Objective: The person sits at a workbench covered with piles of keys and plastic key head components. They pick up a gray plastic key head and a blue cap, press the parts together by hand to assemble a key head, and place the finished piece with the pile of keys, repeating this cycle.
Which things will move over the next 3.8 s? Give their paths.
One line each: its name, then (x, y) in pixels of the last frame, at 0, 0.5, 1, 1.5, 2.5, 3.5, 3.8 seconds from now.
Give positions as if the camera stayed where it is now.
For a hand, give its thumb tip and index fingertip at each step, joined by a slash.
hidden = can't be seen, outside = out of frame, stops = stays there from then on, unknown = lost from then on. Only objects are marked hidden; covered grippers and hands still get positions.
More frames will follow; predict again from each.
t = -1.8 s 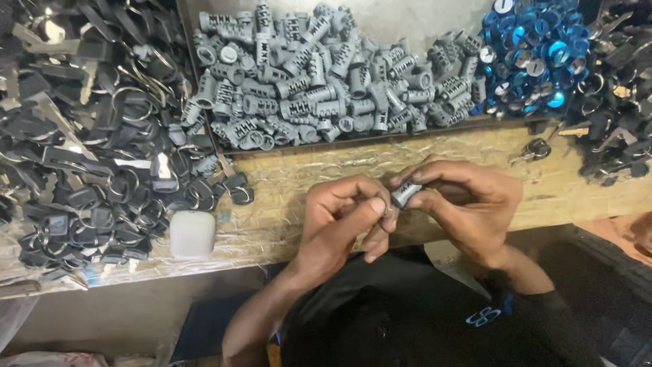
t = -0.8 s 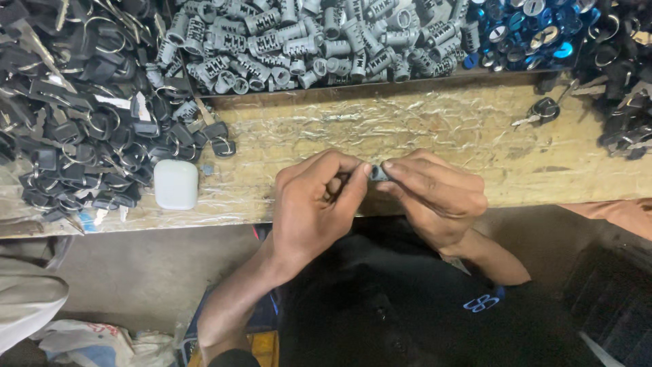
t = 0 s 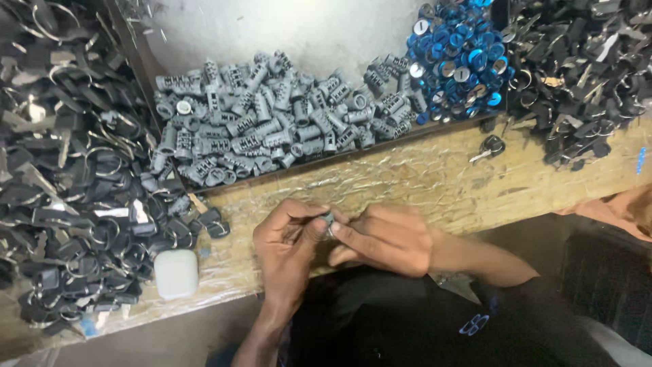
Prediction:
gray slotted lock cylinder: (329, 218) (332, 209) (336, 207) (332, 212) (342, 219) (349, 211) (351, 220)
blue lock cap: hidden hidden hidden (374, 158) (345, 215) (351, 208) (352, 216)
black-headed keys on a ring: (490, 148) (490, 148) (490, 148) (490, 148) (490, 148) (419, 181) (432, 194)
left hand: (329, 220)/(327, 217) (331, 210)/(328, 206) (343, 213)/(335, 210) (333, 213)/(329, 206) (341, 214)/(340, 207) (349, 205)/(347, 197) (351, 216)/(353, 209)

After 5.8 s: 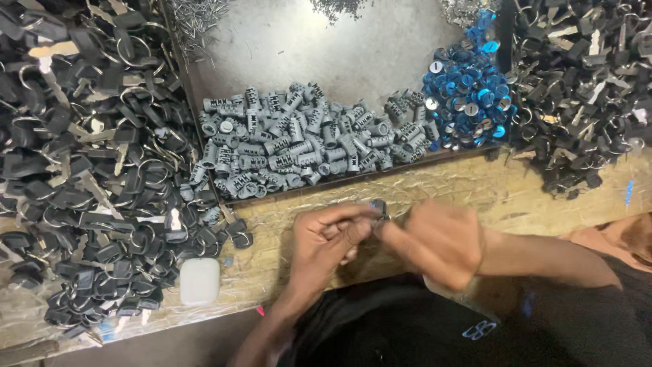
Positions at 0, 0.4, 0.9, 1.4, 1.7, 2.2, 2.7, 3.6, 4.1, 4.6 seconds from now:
left hand: (365, 229)/(372, 219) (339, 217)/(339, 214) (339, 222)/(339, 225) (364, 241)/(367, 245) (369, 254)/(372, 255) (345, 249)/(344, 250) (339, 224)/(335, 223) (351, 247)/(358, 241) (348, 253)/(352, 251) (344, 246)/(352, 246)
right hand: (390, 226)/(389, 215) (406, 54)/(400, 47) (394, 40)/(377, 30) (391, 249)/(387, 240) (388, 253)/(382, 247) (366, 243)/(361, 235) (263, 52)/(259, 45) (367, 251)/(378, 254) (369, 256)/(371, 251) (367, 260)/(374, 252)

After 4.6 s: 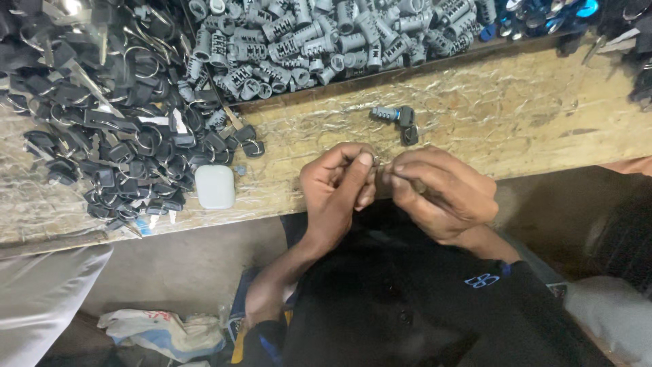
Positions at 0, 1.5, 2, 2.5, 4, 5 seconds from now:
gray slotted lock cylinder: hidden hidden (403, 143) (396, 151) (380, 147) (389, 187)
left hand: (365, 158)/(374, 159) (381, 148)/(381, 151) (378, 152)/(389, 162) (381, 149)/(378, 154) (382, 147)/(374, 145) (390, 185)/(392, 174)
right hand: (388, 172)/(397, 163) outside (415, 144)/(411, 120) (401, 159)/(406, 139) outside (419, 177)/(424, 169)

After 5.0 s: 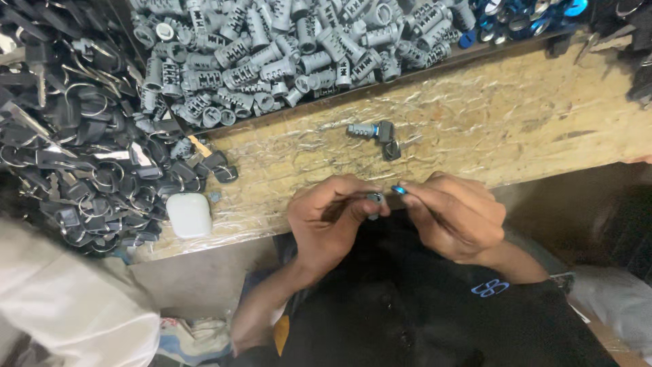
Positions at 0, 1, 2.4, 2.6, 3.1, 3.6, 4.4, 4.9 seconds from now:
gray slotted lock cylinder: (360, 131) (360, 131) (383, 130) (336, 128) (370, 166) (406, 207) hidden hidden
blue lock cap: (375, 131) (375, 131) (383, 140) (342, 138) (361, 173) (403, 195) hidden hidden
black-headed keys on a ring: (388, 141) (388, 141) (392, 159) (353, 166) (365, 184) (388, 175) hidden hidden
gray slotted lock cylinder: (374, 202) (364, 199) (337, 190) (332, 194) (336, 192) hidden hidden hidden
blue lock cap: (399, 190) (400, 183) (338, 186) (334, 190) (335, 185) hidden hidden hidden
left hand: (375, 199)/(377, 187) (366, 199)/(359, 190) (329, 190)/(349, 181) (337, 192)/(340, 178) (341, 188)/(342, 177) (385, 184)/(383, 184) (346, 145)/(341, 160) (329, 121)/(336, 132)
right hand: (406, 189)/(410, 181) (408, 181)/(413, 167) (413, 157)/(401, 142) (372, 177)/(373, 158) (361, 191)/(381, 192) (410, 169)/(414, 165) outside outside

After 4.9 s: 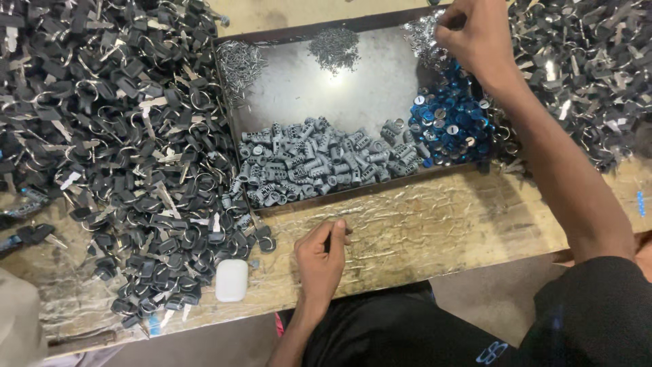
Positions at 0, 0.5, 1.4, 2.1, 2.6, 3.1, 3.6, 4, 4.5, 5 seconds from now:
left hand: (341, 221)/(345, 231) (339, 217)/(346, 217) (351, 238)/(355, 238) (333, 243)/(333, 248) (369, 249)/(370, 250) (375, 248)/(376, 251) (377, 246)/(376, 248) (368, 243)/(365, 242) (358, 241)/(361, 240) (366, 240)/(362, 240)
right hand: (429, 25)/(432, 18) (436, 82)/(420, 85) (366, 246)/(340, 219) (362, 88)/(358, 83) (386, 248)/(383, 247) (389, 243)/(383, 248) (384, 244)/(381, 247) (380, 240)/(381, 233) (372, 156)/(370, 162) (292, 108)/(293, 107)

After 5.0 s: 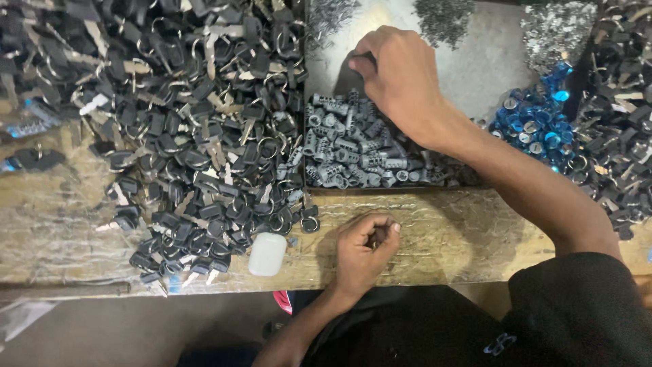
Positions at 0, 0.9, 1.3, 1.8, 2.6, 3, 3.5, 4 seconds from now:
left hand: (397, 229)/(393, 228) (387, 229)/(395, 230) (389, 238)/(397, 234) (389, 238)/(390, 239) (417, 240)/(420, 249) (414, 249)/(412, 254) (419, 252)/(415, 254) (411, 249)/(408, 253)
right hand: (357, 64)/(358, 63) (411, 240)/(427, 237) (415, 249)/(420, 235) (487, 144)/(498, 123) (435, 255)/(440, 238) (429, 257)/(437, 242) (430, 260)/(438, 246) (422, 261)/(429, 245)

